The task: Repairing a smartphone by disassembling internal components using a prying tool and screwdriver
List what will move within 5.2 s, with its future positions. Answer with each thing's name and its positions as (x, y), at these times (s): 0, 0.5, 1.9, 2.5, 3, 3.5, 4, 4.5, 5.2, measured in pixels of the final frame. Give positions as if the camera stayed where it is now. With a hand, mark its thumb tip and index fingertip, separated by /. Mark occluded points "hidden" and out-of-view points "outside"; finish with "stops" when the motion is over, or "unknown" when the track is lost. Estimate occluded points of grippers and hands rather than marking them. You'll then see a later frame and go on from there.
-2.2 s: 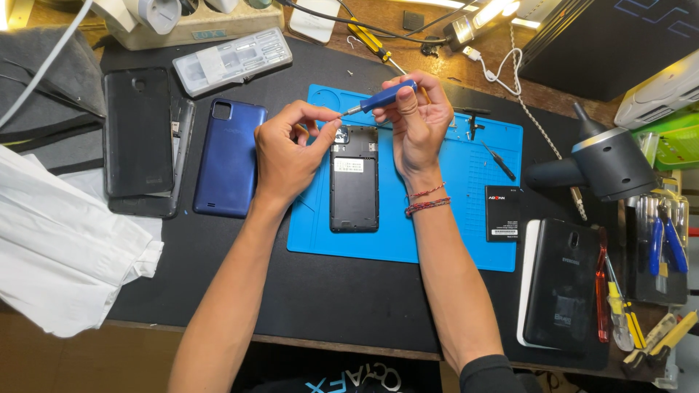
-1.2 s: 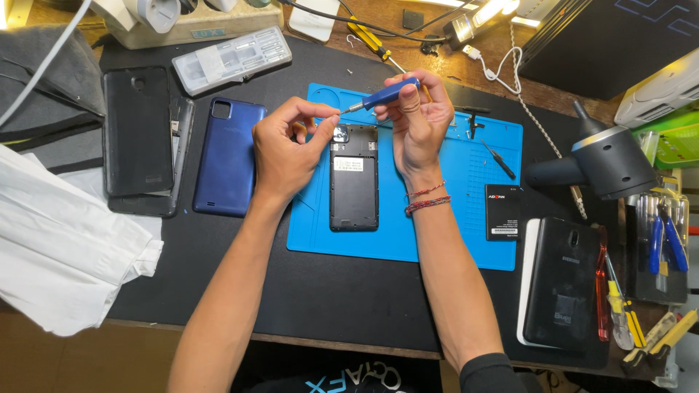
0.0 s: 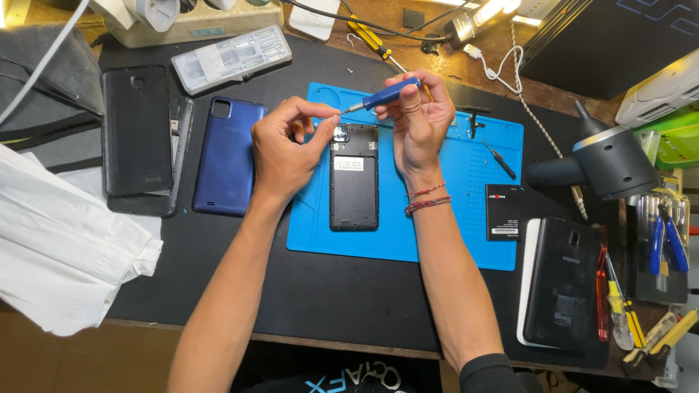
blue-handled precision screwdriver: (382, 96) (382, 97) (397, 104) (396, 105) (392, 106) stops
left hand: (335, 116)/(334, 117) (335, 116)/(334, 117) (346, 125)/(343, 127) stops
right hand: (408, 89)/(407, 79) (406, 89)/(405, 79) (403, 85)/(412, 80) (400, 85)/(409, 79) (388, 92)/(402, 83) (385, 96)/(394, 81) (383, 103)/(396, 88) (386, 104)/(391, 93) (389, 106)/(398, 98)

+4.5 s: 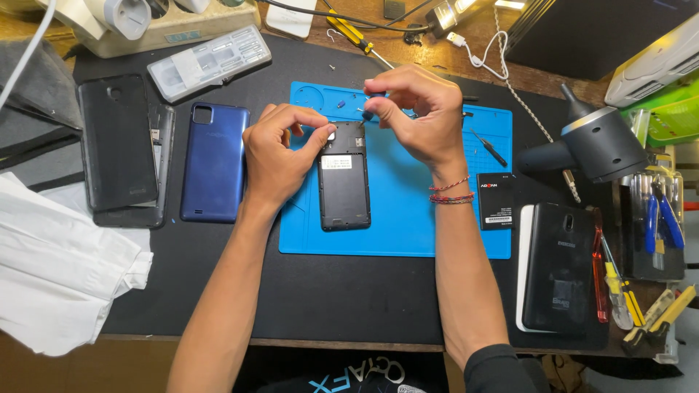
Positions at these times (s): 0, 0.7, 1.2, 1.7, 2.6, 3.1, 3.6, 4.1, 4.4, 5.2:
right hand: (366, 100)/(371, 89) (370, 102)/(379, 93) (380, 97)/(367, 90) (369, 96)/(397, 93) (377, 95)/(379, 94) (354, 94)/(380, 92) (349, 110)/(372, 106) (372, 93)/(372, 84) (379, 98)/(367, 87) (379, 92)/(371, 83)

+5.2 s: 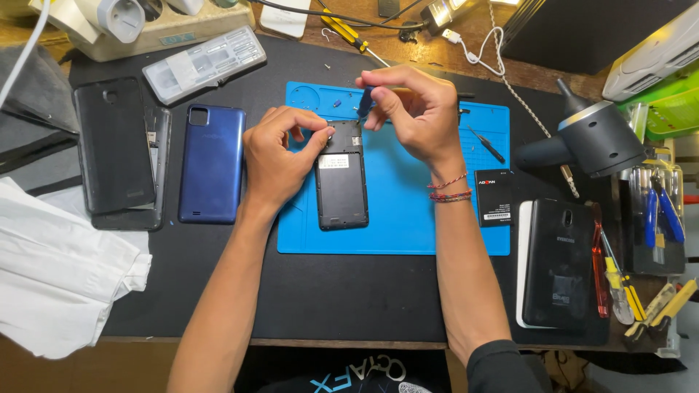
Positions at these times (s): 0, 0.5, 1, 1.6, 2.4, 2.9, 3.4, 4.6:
blue-handled precision screwdriver: (366, 103) (370, 102) (370, 102) (365, 103) (351, 107) (365, 101) (395, 83) (353, 94)
left hand: (329, 127)/(324, 132) (329, 127)/(325, 132) (329, 127)/(324, 133) (330, 127)/(323, 134) (330, 127)/(325, 133) (331, 127)/(324, 131) (321, 119)/(328, 114) (310, 109)/(311, 108)
right hand: (373, 90)/(364, 81) (357, 95)/(381, 87) (364, 93)/(379, 87) (370, 96)/(360, 84) (355, 100)/(346, 92) (358, 93)/(369, 76) (421, 68)/(415, 56) (381, 86)/(373, 79)

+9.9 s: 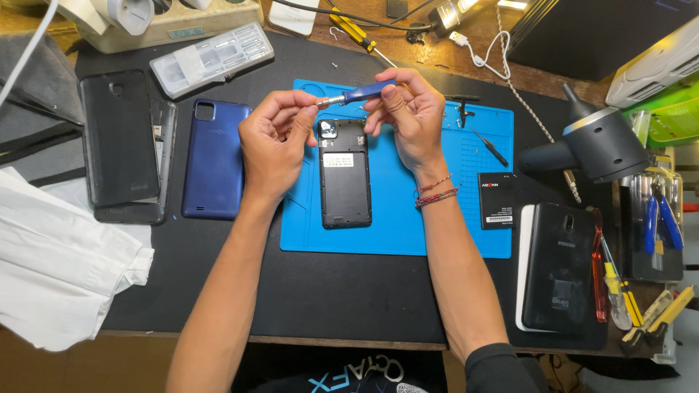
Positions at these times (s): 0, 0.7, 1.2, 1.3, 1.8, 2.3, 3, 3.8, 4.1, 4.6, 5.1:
blue-handled precision screwdriver: (357, 94) (355, 94) (382, 82) (399, 77) (360, 99) (353, 102) (352, 104) (357, 121) (355, 122) (356, 128) (357, 133)
left hand: (316, 108)/(315, 105) (314, 107)/(312, 103) (317, 107)/(303, 88) (316, 105)/(303, 90) (309, 105)/(301, 93) (307, 105)/(300, 93) (307, 105)/(303, 97) (309, 107)/(306, 101) (307, 107)/(306, 102) (323, 127)/(321, 107) (360, 140)/(357, 131)
right hand: (386, 88)/(377, 81) (376, 96)/(376, 82) (408, 78)/(403, 70) (423, 69)/(417, 62) (355, 92)/(362, 81) (346, 99)/(353, 87) (344, 100)/(352, 88) (343, 121)/(354, 113) (341, 122)/(352, 115) (343, 136)/(352, 119) (341, 145)/(357, 125)

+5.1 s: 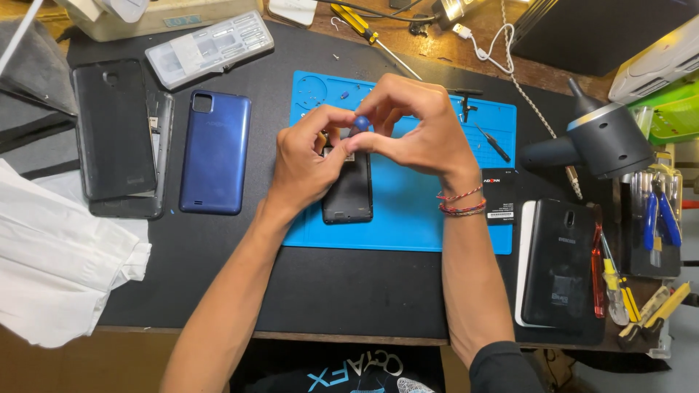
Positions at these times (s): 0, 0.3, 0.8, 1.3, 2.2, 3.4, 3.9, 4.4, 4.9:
right hand: (343, 140)/(360, 118) (359, 121)/(355, 120) (359, 121)/(370, 119) (349, 126)/(349, 114) (347, 129)/(357, 118) (345, 134)/(357, 119) (352, 123)/(349, 121) (346, 133)/(351, 115) (348, 135)/(355, 121)

